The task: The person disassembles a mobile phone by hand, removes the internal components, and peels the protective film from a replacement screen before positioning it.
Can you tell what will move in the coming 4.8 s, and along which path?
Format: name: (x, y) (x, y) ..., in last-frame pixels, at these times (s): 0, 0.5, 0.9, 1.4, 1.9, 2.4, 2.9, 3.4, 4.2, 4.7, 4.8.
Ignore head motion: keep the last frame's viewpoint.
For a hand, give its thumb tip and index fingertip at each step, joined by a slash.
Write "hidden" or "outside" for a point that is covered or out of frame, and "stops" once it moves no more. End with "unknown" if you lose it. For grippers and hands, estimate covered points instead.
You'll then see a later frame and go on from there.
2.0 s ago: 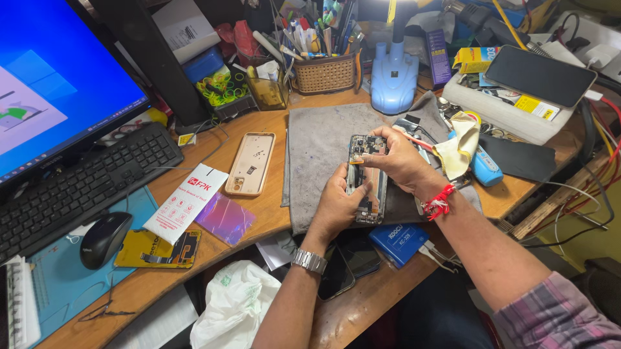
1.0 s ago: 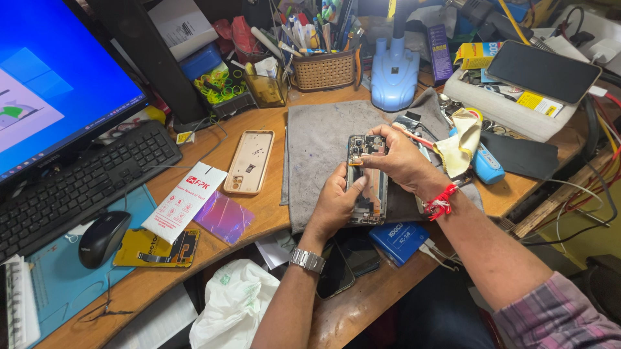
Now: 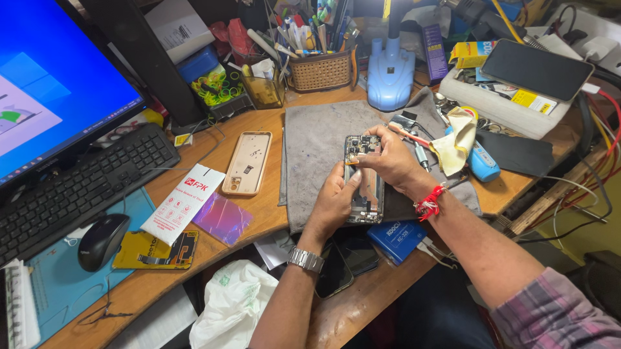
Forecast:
opened phone chassis: (364, 179) (364, 179) (364, 179) (364, 180) (363, 180) (341, 166) (331, 160) (330, 155) (334, 163) stops
left hand: (358, 174)/(363, 166) (356, 171)/(365, 168) (357, 170)/(365, 167) (357, 171)/(365, 167) (357, 171)/(363, 165) (312, 157)/(334, 143) (294, 162)/(327, 145) (299, 164)/(337, 149) (321, 168)/(330, 149) stops
right hand: (355, 158)/(361, 140) (356, 160)/(362, 140) (357, 161)/(361, 139) (356, 160)/(360, 139) (352, 161)/(362, 138) (353, 185)/(376, 143) (337, 200)/(353, 154) (328, 178)/(331, 174) (342, 169)/(335, 164) (334, 178)/(340, 167) (336, 178)/(341, 168)

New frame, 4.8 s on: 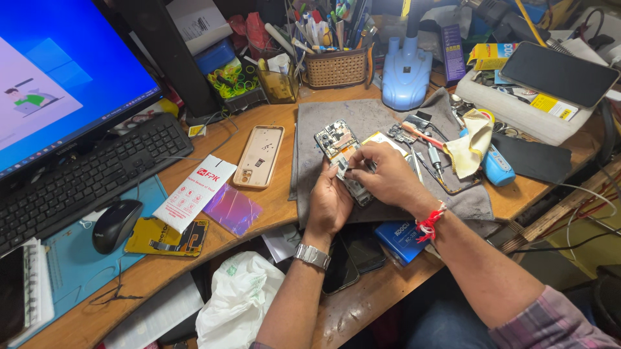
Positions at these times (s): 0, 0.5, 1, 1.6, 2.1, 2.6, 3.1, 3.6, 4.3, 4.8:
opened phone chassis: (346, 160) (350, 162) (350, 162) (350, 161) (349, 161) (350, 165) (346, 161) (346, 162) (353, 167) (358, 168)
left hand: (332, 167)/(342, 145) (334, 168)/(342, 143) (335, 169)/(343, 143) (334, 167)/(342, 144) (335, 168)/(344, 144) (333, 167)/(342, 144) (311, 161)/(339, 145) (301, 164)/(334, 144) (338, 162)/(347, 148) (361, 168)/(355, 145)
right hand: (348, 176)/(354, 166) (359, 182)/(357, 173) (357, 183)/(354, 174) (357, 181)/(356, 170) (362, 179)/(353, 178) (367, 180)/(368, 176) (353, 203)/(375, 153) (352, 202)/(373, 153) (367, 165)/(383, 141) (347, 151)/(353, 149)

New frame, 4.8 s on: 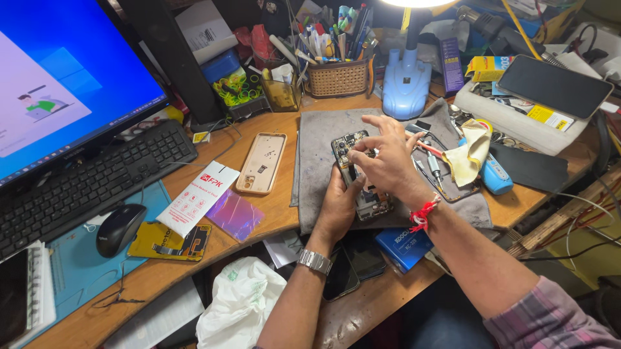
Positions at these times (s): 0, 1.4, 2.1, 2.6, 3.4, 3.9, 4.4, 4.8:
opened phone chassis: (360, 174) (365, 177) (366, 178) (367, 178) (370, 180) stops
left hand: (363, 174)/(358, 152) (360, 173)/(363, 158) (361, 174)/(363, 158) (361, 175)/(366, 161) (366, 177)/(367, 163) (365, 177)/(369, 162) stops
right hand: (350, 157)/(356, 156) (365, 152)/(376, 125) (354, 162)/(358, 144) (355, 163)/(358, 144) (356, 163)/(364, 148) (363, 162)/(364, 141) (361, 163)/(364, 149) (360, 165)/(365, 150)

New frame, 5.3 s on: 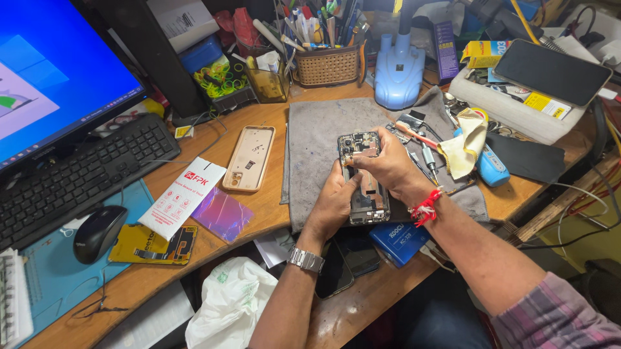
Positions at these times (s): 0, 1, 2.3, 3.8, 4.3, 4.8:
right hand: (350, 158)/(358, 138) (355, 162)/(357, 145) (362, 162)/(374, 137) (361, 165)/(378, 139) (364, 165)/(378, 138) (361, 162)/(372, 133)

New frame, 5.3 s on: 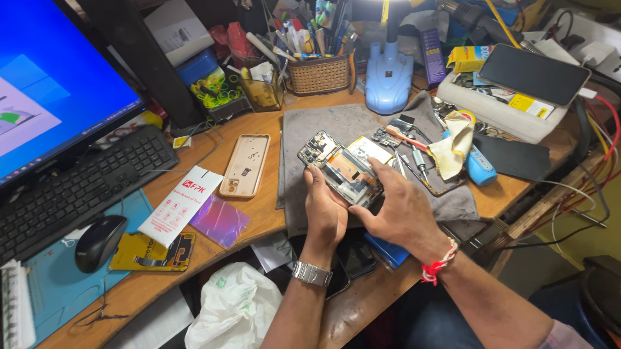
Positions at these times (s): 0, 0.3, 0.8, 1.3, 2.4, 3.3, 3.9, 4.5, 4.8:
opened phone chassis: (341, 171) (337, 172) (346, 164) (348, 148) (403, 157) stops
blue-backed replacement screen: hidden hidden hidden (340, 177) (345, 182) (360, 205) (355, 186) (337, 180) (353, 198)
left hand: (311, 167)/(326, 153) (335, 176)/(323, 157) (336, 177)/(337, 159) (311, 171)/(345, 154) (309, 173)/(335, 159) (343, 181)/(354, 177) (346, 168)/(353, 162) (317, 173)/(316, 156) (330, 215)/(325, 202)
right hand: (352, 209)/(372, 157) (357, 208)/(364, 155) (369, 193)/(372, 149) (371, 184)/(384, 142) (388, 220)/(378, 180) (388, 228)/(377, 223) (387, 220)/(378, 215) (386, 210)/(383, 182) (402, 181)/(402, 157)

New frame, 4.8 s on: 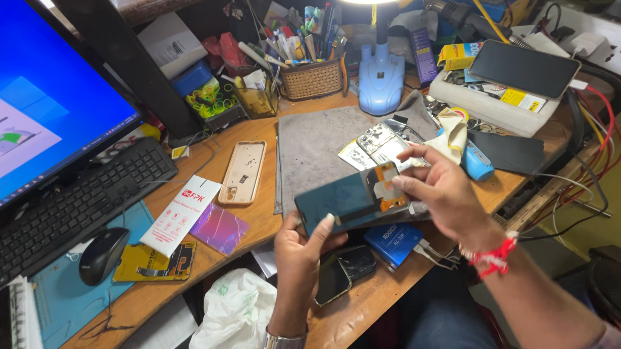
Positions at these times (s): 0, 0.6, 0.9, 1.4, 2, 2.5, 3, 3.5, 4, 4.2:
blue-backed replacement screen: (351, 200) (361, 243) (366, 239) (377, 242) (387, 256) (388, 258) (389, 262) (387, 253) stops
left hand: (329, 218)/(324, 205) (361, 227)/(366, 220) (361, 217)/(371, 216) (370, 220)/(378, 218) (375, 230)/(388, 232) (378, 229)/(390, 221) (382, 229)/(393, 227) (380, 225)/(387, 218) (382, 230)/(386, 219) (384, 236)/(388, 223)
right hand: (399, 181)/(398, 158) (370, 192)/(365, 181) (376, 231)/(376, 202) (395, 227)/(391, 198) (385, 233)/(380, 219) (397, 230)/(386, 221) (389, 233)/(395, 215) (394, 221)/(395, 212) (398, 229)/(394, 221) (398, 236)/(389, 226)

